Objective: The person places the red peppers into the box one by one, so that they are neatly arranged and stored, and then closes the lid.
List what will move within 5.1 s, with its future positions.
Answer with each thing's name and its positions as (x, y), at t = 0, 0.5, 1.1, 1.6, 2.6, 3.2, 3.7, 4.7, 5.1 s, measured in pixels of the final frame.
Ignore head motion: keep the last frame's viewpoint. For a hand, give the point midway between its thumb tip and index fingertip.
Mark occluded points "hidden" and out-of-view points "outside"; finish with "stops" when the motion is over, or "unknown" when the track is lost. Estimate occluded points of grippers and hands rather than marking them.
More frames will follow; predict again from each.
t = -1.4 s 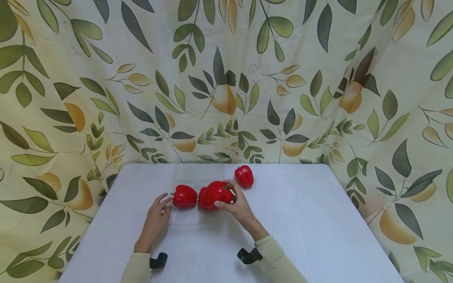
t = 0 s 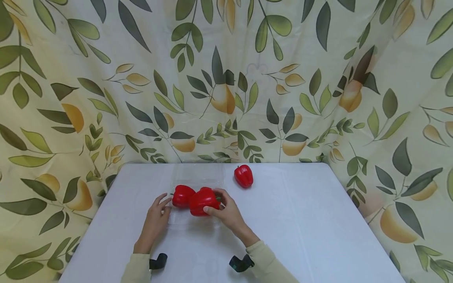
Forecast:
red bell pepper: (204, 203) (199, 207) (191, 211) (188, 212) stops
right hand: (216, 198) (212, 202) (205, 206) (201, 205) (200, 207) (198, 208) (199, 210) (209, 201) (219, 194)

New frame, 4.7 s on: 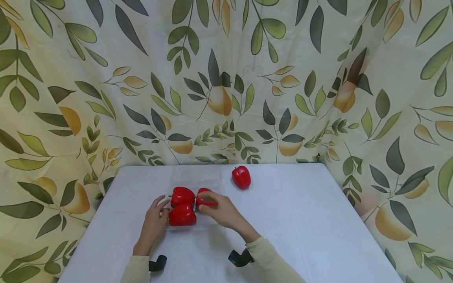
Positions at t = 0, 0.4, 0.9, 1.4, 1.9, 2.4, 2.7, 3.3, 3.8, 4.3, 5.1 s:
right hand: (207, 202) (216, 195) (229, 189) (242, 186) (251, 185) (255, 181) (256, 176) (254, 174) (251, 170) stops

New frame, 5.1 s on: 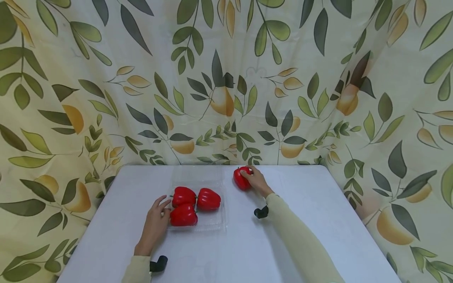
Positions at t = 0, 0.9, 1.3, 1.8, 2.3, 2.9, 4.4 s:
red bell pepper: (243, 178) (244, 176) (246, 177) (248, 180) (245, 184) (241, 192) (228, 199)
right hand: (252, 169) (254, 167) (255, 168) (257, 171) (253, 176) (250, 185) (236, 193)

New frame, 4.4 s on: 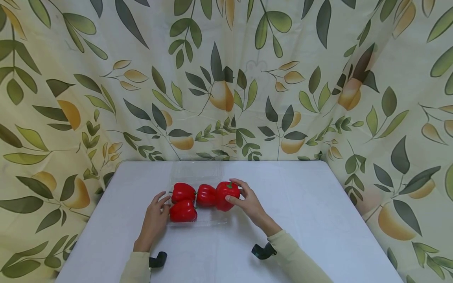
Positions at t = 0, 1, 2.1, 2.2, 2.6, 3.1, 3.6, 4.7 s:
red bell pepper: (227, 196) (214, 200) (211, 202) (211, 202) (210, 205) (209, 206) stops
right hand: (236, 189) (225, 196) (224, 201) (224, 202) (224, 204) (224, 206) (221, 204) (219, 206)

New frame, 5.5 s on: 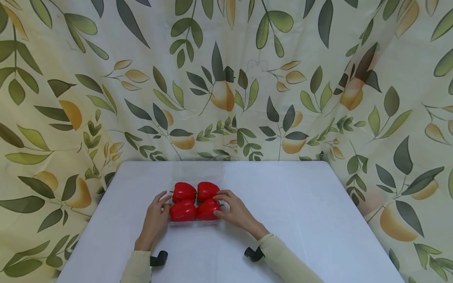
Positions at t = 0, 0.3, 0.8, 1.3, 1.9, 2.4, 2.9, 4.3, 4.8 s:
right hand: (222, 205) (223, 203) (226, 196) (234, 182) (237, 171) (237, 170) (234, 166) (232, 171) (232, 171)

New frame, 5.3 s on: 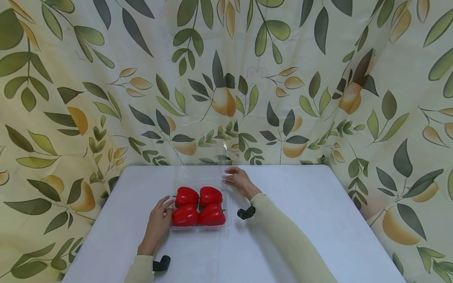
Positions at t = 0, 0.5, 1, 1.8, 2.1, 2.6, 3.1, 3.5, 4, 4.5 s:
clear plastic box lid: (201, 164) (201, 162) (201, 160) (200, 160) (199, 159) (199, 161) (199, 165) (198, 170) (198, 176) (198, 183)
left hand: (181, 203) (182, 204) (179, 197) (172, 159) (175, 149) (176, 151) (174, 156) (171, 162) (171, 169) (172, 175)
right hand: (233, 173) (234, 172) (234, 173) (235, 175) (236, 175) (237, 174) (239, 161) (237, 165) (237, 169) (237, 174)

